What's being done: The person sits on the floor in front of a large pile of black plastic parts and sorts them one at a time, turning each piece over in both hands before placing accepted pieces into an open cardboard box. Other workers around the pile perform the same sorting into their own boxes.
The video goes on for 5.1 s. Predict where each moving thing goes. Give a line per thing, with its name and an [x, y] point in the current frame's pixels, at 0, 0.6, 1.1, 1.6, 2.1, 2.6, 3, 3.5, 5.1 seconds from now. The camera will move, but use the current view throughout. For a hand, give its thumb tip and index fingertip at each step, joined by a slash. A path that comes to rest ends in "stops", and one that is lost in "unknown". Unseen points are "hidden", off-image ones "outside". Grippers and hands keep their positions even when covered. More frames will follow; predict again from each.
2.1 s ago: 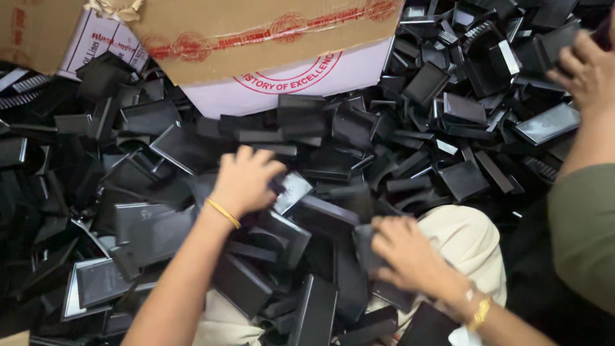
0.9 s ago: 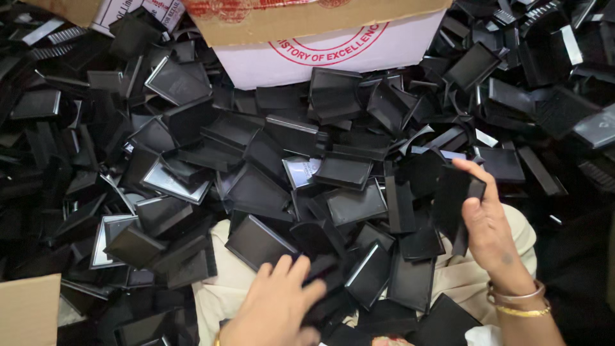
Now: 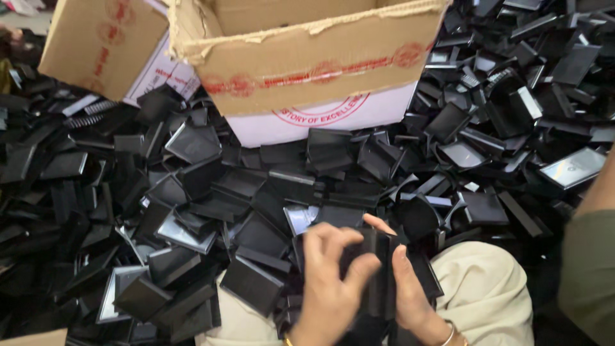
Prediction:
black plastic case shell: [382, 274] [405, 250] [387, 238] hidden hidden hidden hidden hidden hidden
black ribbed plastic case half: [363, 277] [385, 269] [385, 233] hidden hidden hidden hidden hidden hidden
black plastic case shell: hidden hidden hidden hidden hidden [326, 256] [310, 275] [350, 277] hidden
black ribbed plastic case half: hidden hidden hidden hidden hidden [202, 304] [215, 289] [324, 284] hidden
left hand: [374, 260]/[356, 236] [395, 302]/[386, 255] [363, 260]/[354, 233] unknown
right hand: [404, 243]/[371, 216] [436, 265]/[406, 220] [407, 239]/[399, 207] [325, 297]/[325, 257] [334, 339]/[341, 319] [342, 280]/[349, 240] [331, 309]/[342, 284] [345, 322]/[348, 245] [450, 202]/[473, 181]

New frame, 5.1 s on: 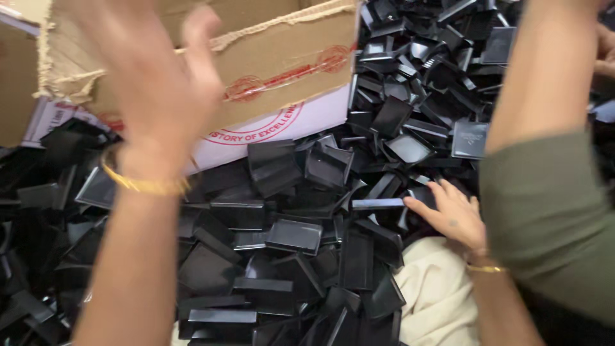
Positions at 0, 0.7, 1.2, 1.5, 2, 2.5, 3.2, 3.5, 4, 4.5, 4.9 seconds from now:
black plastic case shell: hidden hidden hidden hidden hidden hidden hidden hidden [421, 227] [458, 257] [467, 266]
right hand: [404, 205]/[423, 178] [403, 200]/[417, 168] [353, 332]/[333, 300] outside/[285, 330] [324, 194]/[313, 168] [358, 234]/[366, 199] [354, 262]/[315, 240] [381, 196]/[367, 156] [400, 228]/[413, 185] [432, 247]/[444, 214] [438, 256]/[450, 221]

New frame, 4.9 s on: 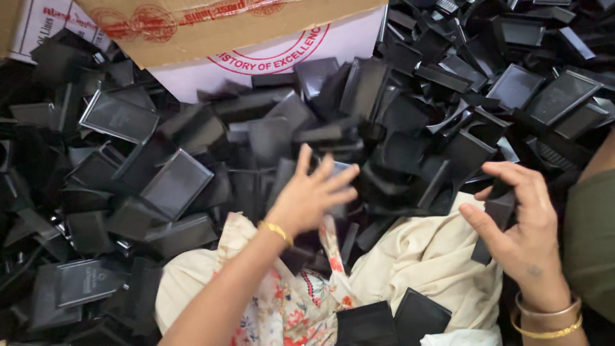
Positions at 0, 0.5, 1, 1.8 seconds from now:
black plastic case shell: [497, 217] [435, 225] [407, 221] [418, 196]
left hand: [326, 216]/[352, 193] [224, 148]/[220, 112] [224, 166]/[182, 162] [208, 90]/[188, 87]
right hand: [465, 206]/[486, 169] [411, 223]/[420, 182] [410, 205]/[399, 179] [440, 186]/[418, 155]

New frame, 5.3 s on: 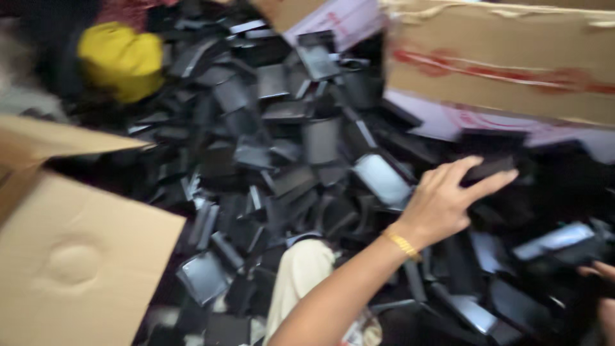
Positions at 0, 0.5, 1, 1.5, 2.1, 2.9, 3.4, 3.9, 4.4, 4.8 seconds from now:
black plastic case shell: hidden outside outside [532, 333] [550, 341] [532, 308] hidden hidden hidden hidden
black ribbed plastic case half: hidden hidden [248, 200] [509, 332] [519, 340] [535, 298] hidden hidden hidden hidden
black plastic case shell: hidden hidden hidden hidden hidden hidden hidden [529, 239] [561, 300] [601, 333]
black ribbed plastic case half: hidden hidden hidden hidden hidden hidden hidden [511, 232] [537, 290] [565, 326]
left hand: [465, 203]/[507, 176] [265, 200]/[254, 181] [245, 203]/[237, 200] outside/[494, 291] outside/[497, 308] [493, 304]/[502, 269] [598, 91]/[609, 53] [511, 282]/[503, 217] outside/[563, 283] outside/[590, 327]
right hand: [606, 296]/[600, 270] outside outside/[613, 292] outside/[565, 269] outside/[597, 294] [556, 311]/[533, 282] [447, 168]/[473, 151] [508, 284]/[539, 212] [533, 332]/[576, 267] outside

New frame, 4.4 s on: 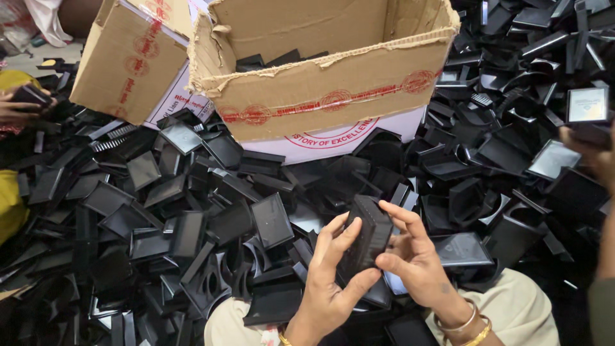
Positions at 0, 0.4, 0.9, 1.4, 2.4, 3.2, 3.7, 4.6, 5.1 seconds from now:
black plastic case shell: [376, 235] [389, 245] [381, 246] [374, 229] hidden hidden hidden hidden hidden
black ribbed plastic case half: [361, 236] [372, 252] [366, 253] [372, 225] hidden hidden hidden hidden hidden
black plastic case shell: hidden hidden hidden hidden hidden hidden [353, 225] [380, 257] [381, 300]
left hand: [374, 276]/[358, 224] [379, 295]/[365, 245] [369, 294]/[360, 243] [353, 249]/[345, 221] [343, 201]/[341, 187] [340, 205]/[339, 191] [329, 240]/[327, 207] [366, 289]/[323, 257] [355, 289]/[343, 255]
right hand: [379, 266]/[386, 208] [389, 293]/[396, 233] [378, 296]/[384, 234] [396, 228]/[389, 200] [438, 109]/[443, 89] [435, 172]/[424, 152] [385, 247]/[371, 235] [393, 256]/[378, 219] [427, 294]/[368, 250]

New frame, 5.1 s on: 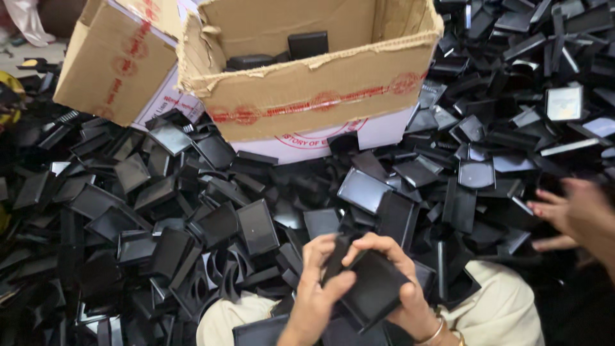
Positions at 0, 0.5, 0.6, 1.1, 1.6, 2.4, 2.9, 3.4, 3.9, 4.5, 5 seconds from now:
black plastic case shell: [374, 287] [390, 267] [392, 266] [383, 271] [363, 83] hidden hidden hidden hidden hidden hidden
black plastic case half: [335, 259] [370, 284] [372, 283] [374, 276] [355, 81] hidden hidden hidden hidden hidden hidden
black plastic case shell: hidden hidden hidden hidden hidden [427, 234] [399, 248] [419, 241] [386, 234] [406, 251] [382, 240]
glossy black ribbed case half: hidden hidden hidden hidden hidden [377, 216] [391, 239] [418, 236] [374, 235] [360, 244] [368, 248]
left hand: [349, 280]/[337, 248] [373, 295]/[361, 259] [383, 307]/[362, 261] [376, 307]/[367, 270] [321, 123]/[327, 91] [371, 243]/[351, 202] [387, 285]/[376, 237] [386, 262]/[381, 217] [392, 255]/[378, 200] [371, 288]/[362, 223] [382, 284]/[352, 239]
right hand: [417, 278]/[361, 241] [448, 269]/[370, 226] [451, 274]/[374, 228] [445, 242]/[376, 211] [380, 216]/[410, 170] [407, 267]/[426, 190] [413, 271]/[422, 203] [433, 246]/[433, 224] [384, 263]/[409, 215] [396, 302]/[408, 226] [372, 298]/[383, 229]

